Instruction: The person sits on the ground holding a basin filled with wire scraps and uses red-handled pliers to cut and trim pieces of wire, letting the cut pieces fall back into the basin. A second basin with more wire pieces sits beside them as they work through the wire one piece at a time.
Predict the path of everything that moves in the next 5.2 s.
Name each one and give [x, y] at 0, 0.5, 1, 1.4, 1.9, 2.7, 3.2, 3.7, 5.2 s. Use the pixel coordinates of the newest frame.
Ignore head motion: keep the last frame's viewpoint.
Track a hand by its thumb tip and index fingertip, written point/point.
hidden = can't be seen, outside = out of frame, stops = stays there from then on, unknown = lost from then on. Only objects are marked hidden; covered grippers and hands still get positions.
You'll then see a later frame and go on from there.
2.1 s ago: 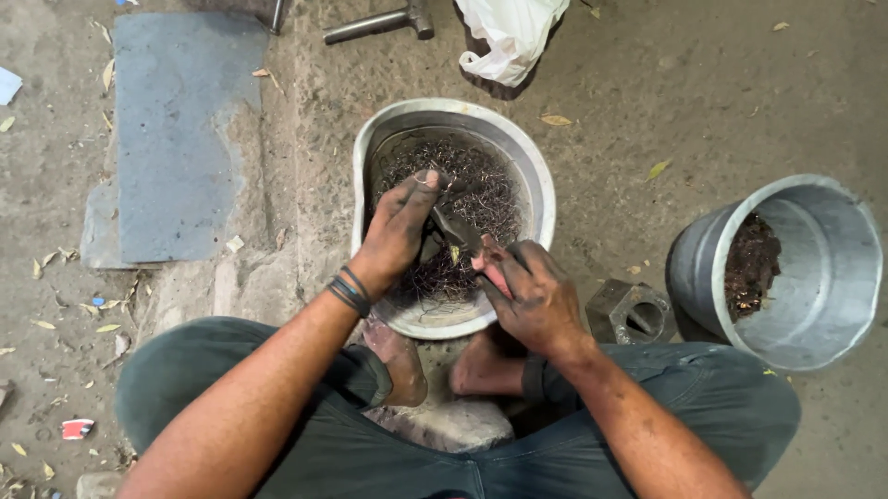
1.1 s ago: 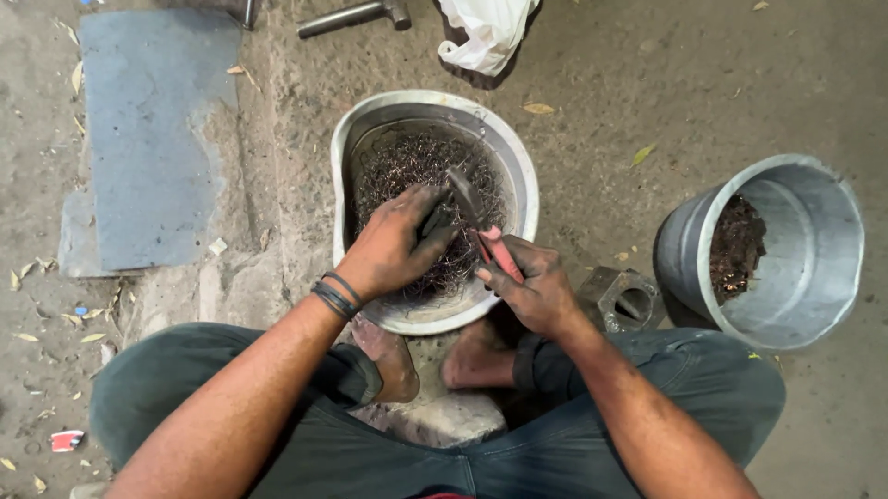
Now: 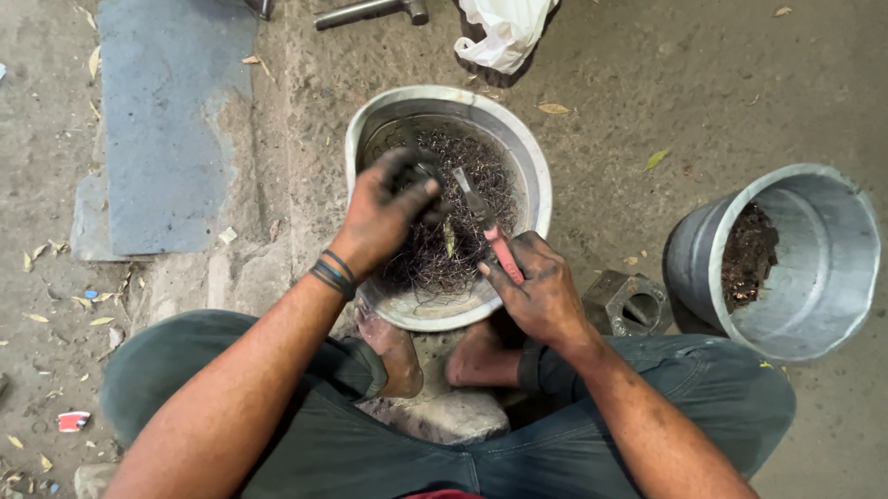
red-handled pliers: [493, 233] [478, 243] [492, 238] [469, 256] [491, 242] [480, 240] [487, 240] [504, 234] [475, 246]
black motor rotor with shaft: [413, 180] [385, 147] [387, 171] [402, 203] [408, 202] [416, 212] [439, 211] [438, 214] [388, 161]
left hand: [433, 184]/[435, 158] [364, 141]/[382, 131] [369, 161]/[402, 144] [402, 162]/[410, 166] [409, 159]/[422, 183] [409, 160]/[429, 176] [447, 188]/[473, 177] [462, 229]/[470, 185] [406, 175]/[388, 134]
right hand: [486, 268]/[492, 253] [478, 280]/[482, 251] [490, 270]/[498, 233] [472, 286]/[478, 263] [484, 269]/[493, 237] [481, 272]/[484, 238] [494, 265]/[483, 274] [499, 260]/[503, 249] [472, 276]/[468, 261]

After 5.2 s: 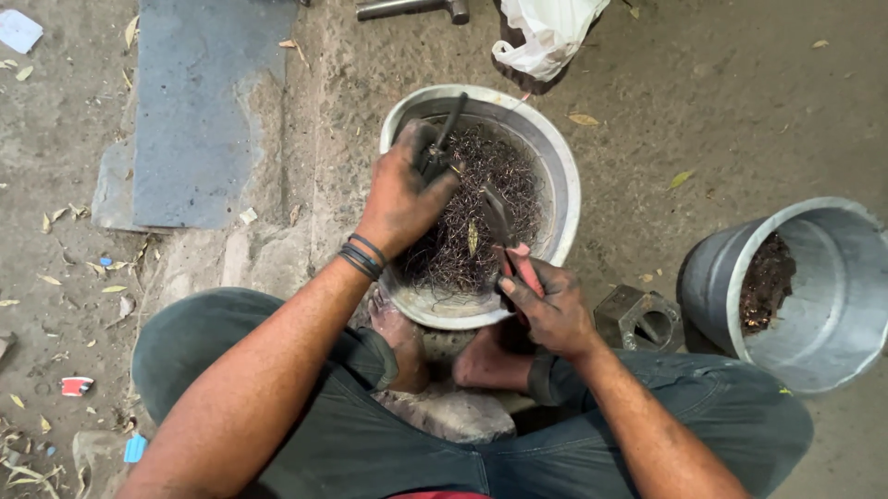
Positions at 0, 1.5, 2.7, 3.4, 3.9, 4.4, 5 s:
red-handled pliers: [511, 252] [529, 247] [528, 242] [514, 267] [527, 271] [538, 248] [516, 250]
black motor rotor with shaft: [433, 159] [466, 183] [446, 202] [463, 214] [485, 225] [477, 212] [472, 184]
left hand: [450, 176]/[437, 133] [420, 138]/[463, 158] [443, 147]/[452, 156] [475, 169]/[494, 184] [489, 190]/[524, 188] [472, 159]/[513, 184] [467, 200]/[486, 139]
right hand: [506, 282]/[501, 267] [529, 271]/[508, 248] [517, 268]/[526, 252] [510, 294]/[517, 279] [539, 308]/[523, 303] [534, 276]/[526, 277] [517, 288]/[518, 279]

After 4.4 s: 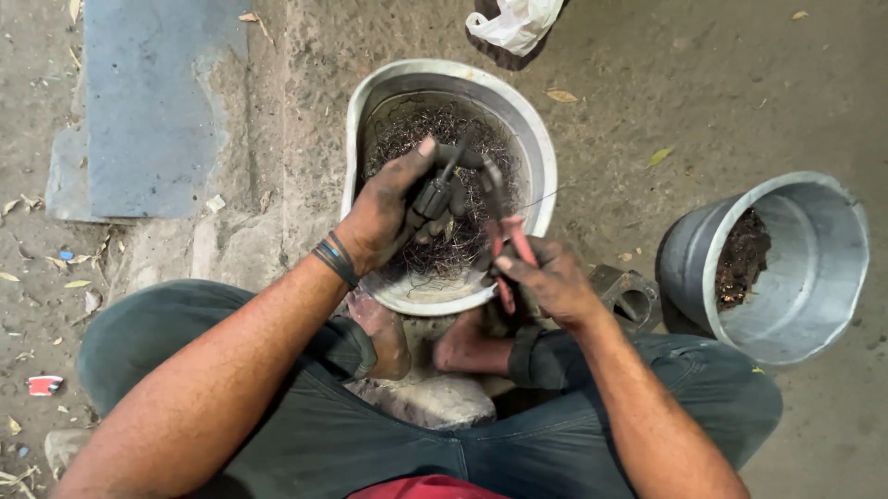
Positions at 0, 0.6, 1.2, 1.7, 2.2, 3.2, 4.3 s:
red-handled pliers: [505, 233] [484, 235] [508, 220] [501, 225] [495, 223] [498, 209] [485, 239]
black motor rotor with shaft: [434, 197] [429, 167] [443, 174] [427, 178] [428, 173] [423, 176] [412, 193]
left hand: [425, 139]/[473, 165] [424, 184]/[443, 117] [461, 199]/[456, 144] [448, 198]/[449, 153] [436, 201]/[450, 143] [437, 199]/[439, 144] [452, 207]/[448, 182]
right hand: [501, 262]/[494, 262] [484, 274]/[487, 265] [509, 255]/[512, 228] [502, 260]/[502, 228] [496, 260]/[497, 228] [500, 252]/[501, 212] [490, 264]/[503, 248]

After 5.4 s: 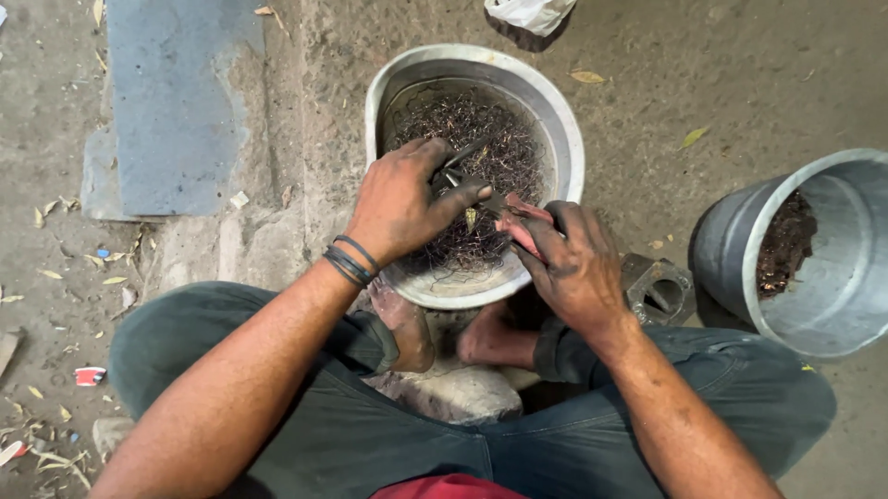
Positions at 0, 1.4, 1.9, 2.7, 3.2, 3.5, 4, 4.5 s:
black motor rotor with shaft: [441, 177] [445, 194] [435, 187] [445, 176] [452, 170] stops
left hand: [480, 193]/[448, 161] [428, 130]/[480, 169] [439, 135]/[465, 173] [442, 166]/[466, 142] [445, 189]/[465, 134] [454, 191]/[473, 142] [466, 184]/[481, 125] [465, 187]/[463, 137]
right hand: [517, 249]/[523, 214] [531, 240]/[526, 210] [500, 253]/[510, 240] [504, 261]/[488, 228] [511, 256]/[499, 243] [515, 259]/[519, 235] [525, 259]/[528, 238] [530, 251]/[532, 218]

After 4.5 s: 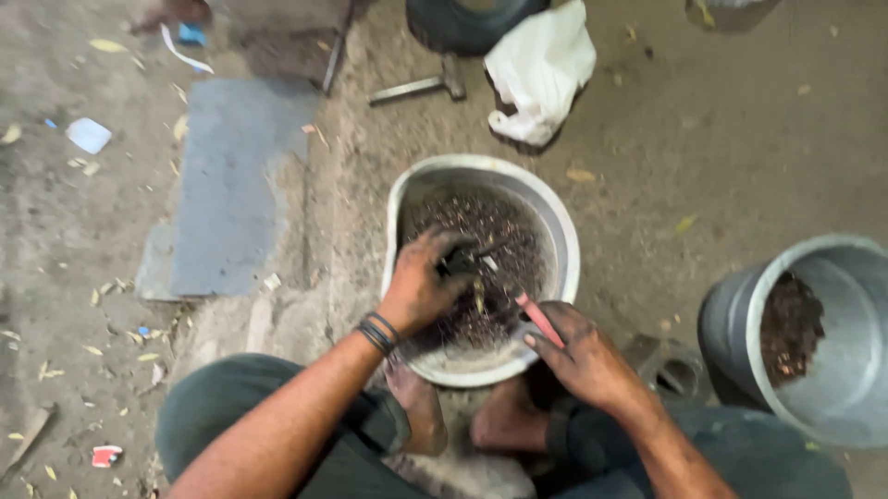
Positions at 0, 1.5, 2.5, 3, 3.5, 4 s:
red-handled pliers: [522, 299] [558, 453] [560, 353] [496, 288] [502, 305] [525, 347]
black motor rotor with shaft: [458, 261] [453, 426] [402, 367] [398, 276] [406, 296] [424, 341]
left hand: [469, 280]/[466, 238] [473, 441]/[475, 387] [429, 391]/[444, 343] [442, 310]/[433, 248] [450, 314]/[440, 272] [464, 367]/[472, 338]
right hand: [529, 338]/[531, 308] outside/[590, 480] [583, 409]/[581, 383] [528, 324]/[512, 290] [551, 335]/[527, 305] [543, 358]/[578, 363]

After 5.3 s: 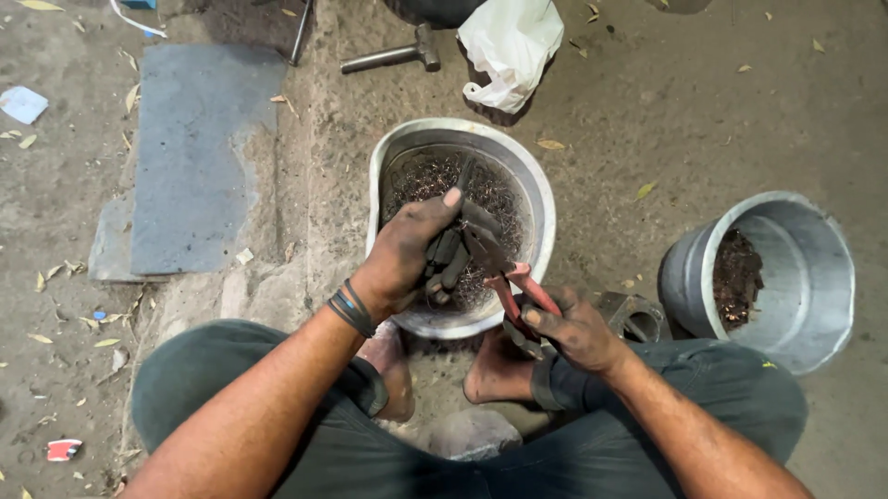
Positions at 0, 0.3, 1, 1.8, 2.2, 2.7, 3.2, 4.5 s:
red-handled pliers: [505, 274] [502, 270] [495, 282] [520, 258] [529, 249] [527, 256] [521, 263] [527, 254]
black motor rotor with shaft: [447, 238] [446, 230] [395, 183] [432, 201] [443, 233] [437, 252] [439, 247] [451, 231]
left hand: [449, 193]/[483, 231] [451, 184]/[457, 222] [368, 145]/[413, 151] [421, 159]/[454, 191] [443, 176]/[463, 216] [446, 196]/[463, 229] [446, 201]/[452, 222] [471, 175]/[485, 192]
right hand: [528, 318]/[516, 314] [522, 315]/[515, 313] [517, 327]/[510, 300] [539, 290]/[527, 261] [554, 276]/[547, 243] [562, 272]/[554, 259] [565, 273]/[550, 263] [552, 284]/[565, 260]

